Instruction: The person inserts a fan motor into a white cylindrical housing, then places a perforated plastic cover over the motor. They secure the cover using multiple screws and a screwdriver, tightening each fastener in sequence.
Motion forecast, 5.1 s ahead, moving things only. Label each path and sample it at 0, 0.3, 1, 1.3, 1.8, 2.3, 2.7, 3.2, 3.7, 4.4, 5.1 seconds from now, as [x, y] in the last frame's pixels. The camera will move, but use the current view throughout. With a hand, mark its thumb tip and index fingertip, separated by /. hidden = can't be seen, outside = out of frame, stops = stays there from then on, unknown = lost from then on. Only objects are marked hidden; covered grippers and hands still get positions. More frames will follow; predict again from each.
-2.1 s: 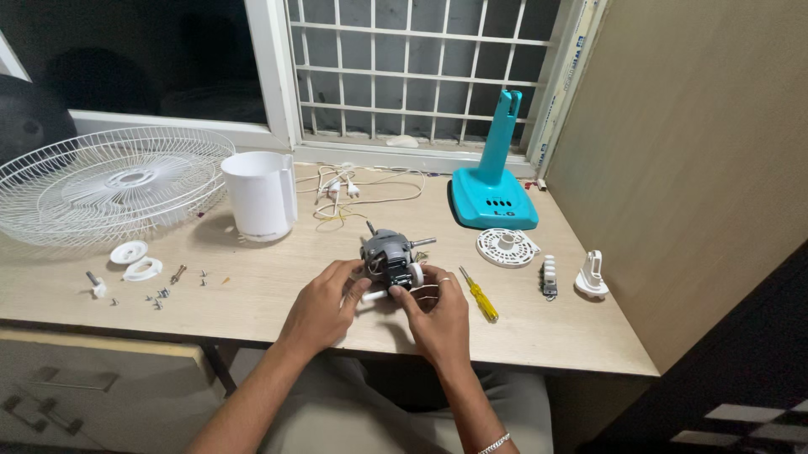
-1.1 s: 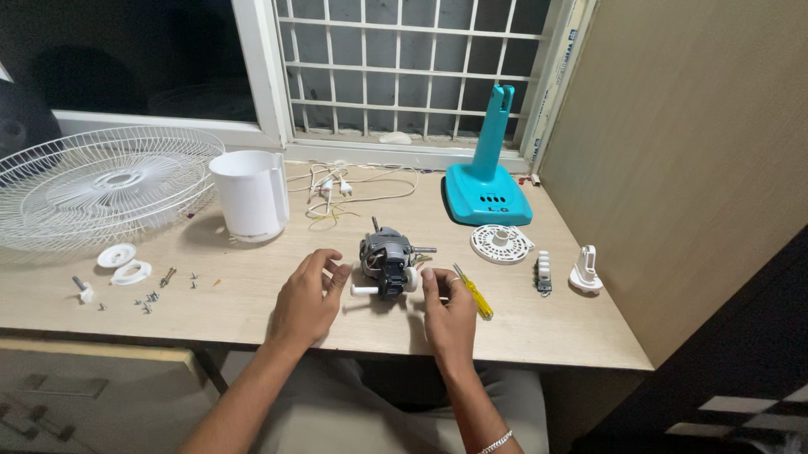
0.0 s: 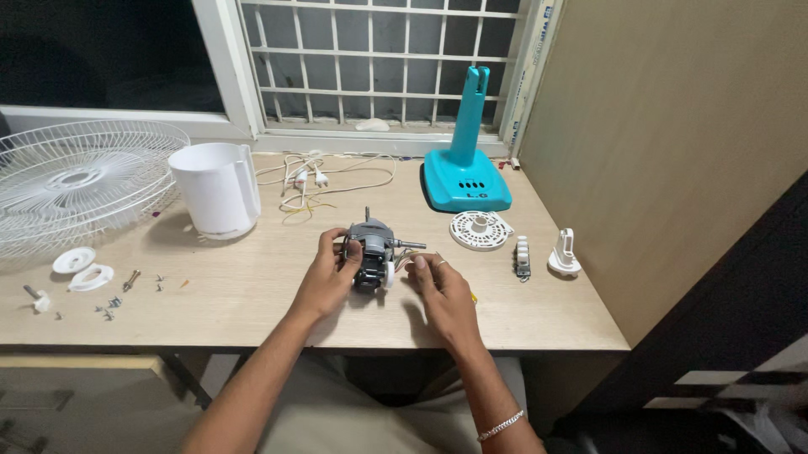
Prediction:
grey metal fan motor: [371, 252] [394, 250] [403, 248] [402, 248] [401, 245] [400, 245] [402, 245] [403, 248] [403, 249] [401, 250] [406, 238]
white cylindrical housing: [216, 190] [216, 190] [216, 190] [216, 190] [208, 182] [290, 211] [298, 210] [326, 216] [336, 223] [328, 215] [328, 214]
left hand: [359, 244]/[346, 230] [385, 241]/[367, 228] [351, 232]/[330, 225] [262, 204]/[163, 196] [250, 203]/[160, 187] [256, 207]/[274, 190] [285, 223]/[275, 196] [337, 270]/[291, 191] [342, 275]/[306, 196] [344, 267]/[293, 194] [343, 268]/[292, 197]
right hand: [418, 261]/[410, 263] [424, 259]/[414, 264] [442, 228]/[430, 244] [401, 233]/[434, 233] [403, 236]/[426, 234] [405, 236]/[430, 235] [413, 235]/[427, 236] [398, 221]/[440, 226] [392, 230]/[408, 241] [394, 230]/[415, 233] [419, 217]/[410, 219]

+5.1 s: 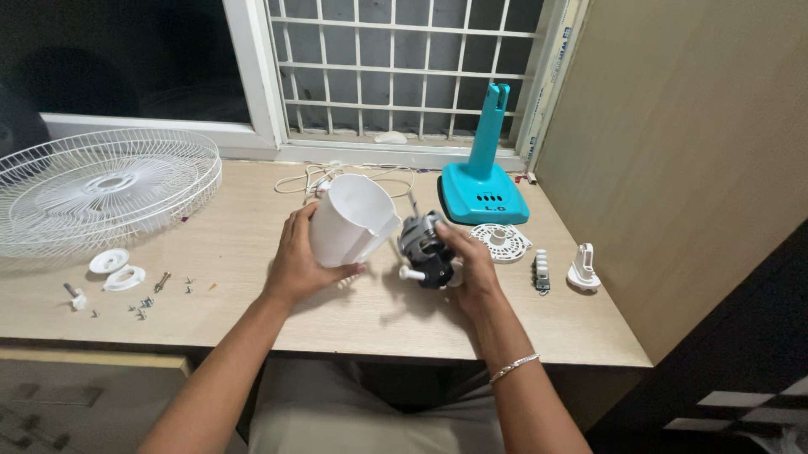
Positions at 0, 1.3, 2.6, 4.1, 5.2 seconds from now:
grey metal fan motor: [427, 247] [410, 195] [392, 225] [392, 228] [350, 197]
white cylindrical housing: [352, 222] [394, 263] [389, 269] stops
left hand: [364, 275]/[317, 205] [354, 208]/[341, 178] [382, 170]/[387, 196] [373, 184]/[385, 193] [297, 146]/[300, 152]
right hand: [441, 226]/[431, 229] [386, 216]/[432, 164] [378, 297]/[418, 225] [385, 304]/[425, 217] [380, 310]/[420, 221]

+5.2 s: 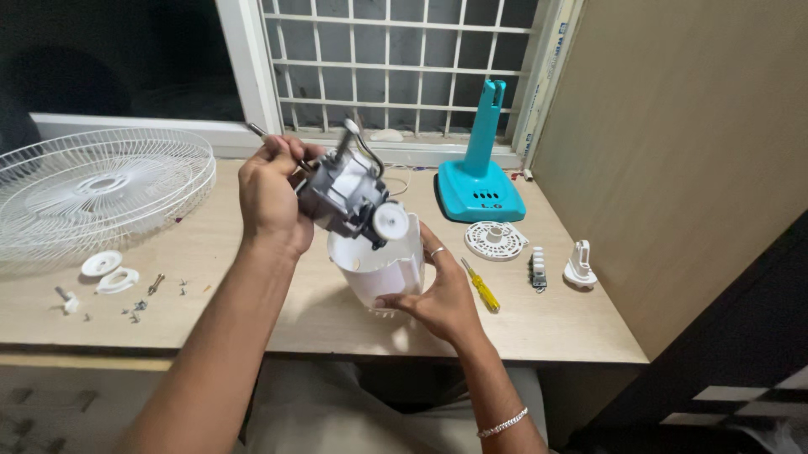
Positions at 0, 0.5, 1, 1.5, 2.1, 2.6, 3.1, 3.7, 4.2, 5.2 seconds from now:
grey metal fan motor: [343, 195] [350, 222] [348, 243] [345, 249] [348, 253] [355, 243] [399, 238] [422, 250] [431, 249] [420, 253]
white cylindrical housing: [379, 265] [366, 263] [349, 276] [342, 272] [350, 280] [363, 272] [382, 263] [392, 260] [396, 261] [400, 258]
left hand: [290, 145]/[293, 151] [312, 165]/[321, 184] [336, 201]/[344, 215] [334, 213]/[340, 227] [335, 219]/[348, 214] [376, 253]/[340, 194] [394, 311]/[362, 232] [404, 311]/[366, 236] [402, 312]/[368, 238] [399, 312]/[374, 236]
right hand: [374, 308]/[415, 219] [357, 306]/[403, 221] [327, 308]/[373, 241] [348, 305]/[403, 234] [335, 199]/[338, 185] [353, 192]/[349, 198] [418, 155]/[409, 193] [504, 174]/[476, 214] [518, 173]/[487, 213] [494, 181]/[468, 224]

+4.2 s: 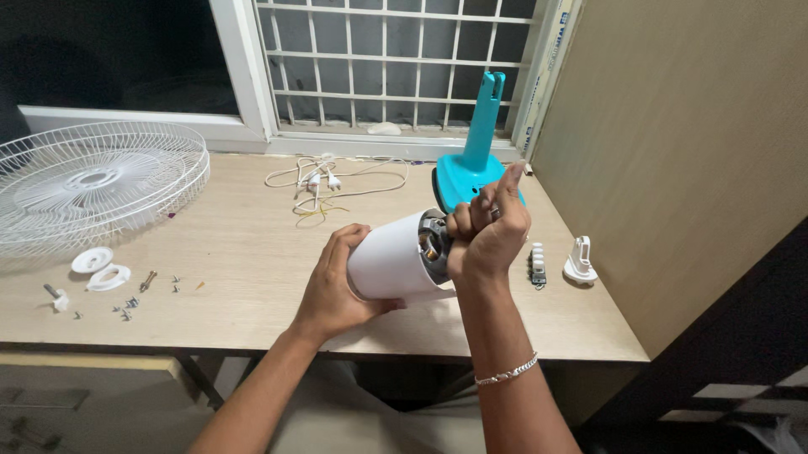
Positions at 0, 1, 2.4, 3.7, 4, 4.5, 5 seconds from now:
grey metal fan motor: [434, 246] [424, 250] [408, 240] [403, 228] stops
right hand: [527, 167]/[494, 209] [501, 175]/[474, 221] [416, 155]/[428, 186] [414, 361]/[396, 409] [434, 430]/outside [466, 390]/[450, 379] [493, 233]/[510, 225]

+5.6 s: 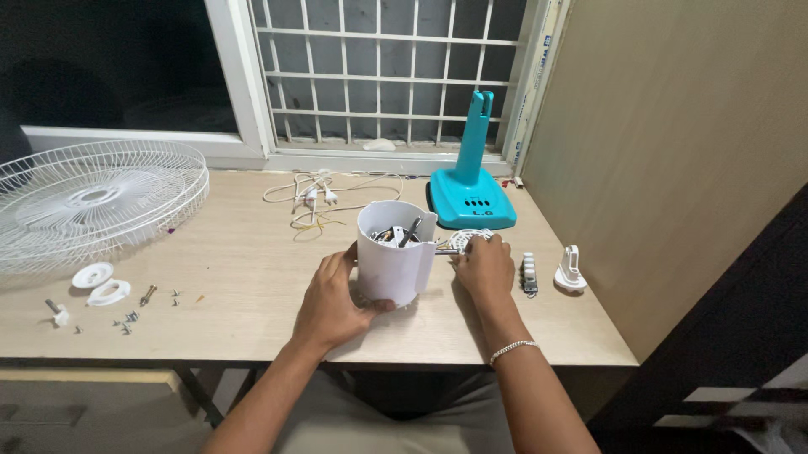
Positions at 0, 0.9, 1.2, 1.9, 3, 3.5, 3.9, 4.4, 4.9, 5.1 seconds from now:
white cylindrical housing: [395, 255] [396, 258] [395, 257] [388, 259] [390, 263] [389, 266] [389, 266] [383, 267] [375, 277] [374, 281]
white perforated round cover: [471, 241] [417, 215] [413, 217] [401, 232] [400, 219] [402, 219] [418, 225] [400, 224] [378, 236] [371, 241]
left hand: [399, 311]/[357, 247] [396, 305]/[357, 243] [397, 305]/[358, 242] [394, 305]/[356, 242] [394, 302]/[358, 242] [406, 216]/[391, 185] [411, 211]/[408, 203] [404, 183]/[401, 186] [390, 198]/[386, 210] [378, 188]/[381, 208]
right hand: [455, 257]/[470, 251] [437, 241]/[433, 216] [441, 235]/[441, 220] [402, 253]/[396, 235] [405, 257]/[422, 210] [394, 255]/[406, 211] [395, 252]/[410, 211] [394, 256]/[408, 211] [397, 275]/[406, 211] [385, 291]/[385, 229]

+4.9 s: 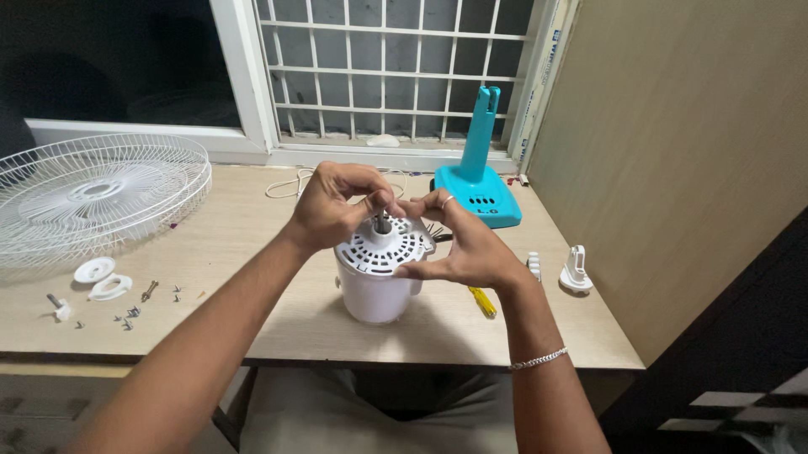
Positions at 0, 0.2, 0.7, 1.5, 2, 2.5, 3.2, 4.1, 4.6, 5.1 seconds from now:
white cylindrical housing: [377, 277] [377, 282] [379, 280] [372, 274] [371, 278] [370, 279] [373, 278] [368, 281] stops
white perforated round cover: [381, 243] [377, 246] [380, 241] [373, 233] [371, 235] [372, 241] [377, 238] [371, 237] stops
left hand: [394, 197]/[390, 209] [382, 187]/[385, 207] [381, 182]/[386, 196] [364, 176]/[372, 187] [361, 182]/[370, 198] [366, 184]/[374, 204] [366, 186]/[375, 201] [361, 184]/[369, 197] [353, 189]/[363, 203] [357, 190]/[365, 206]
right hand: [400, 276]/[411, 210] [387, 292]/[389, 229] [376, 284]/[396, 244] [360, 288]/[394, 208] [348, 297]/[400, 204] [348, 297]/[399, 214] [389, 262]/[392, 246] [365, 289]/[398, 221] [359, 292]/[389, 227] [384, 257]/[394, 222]

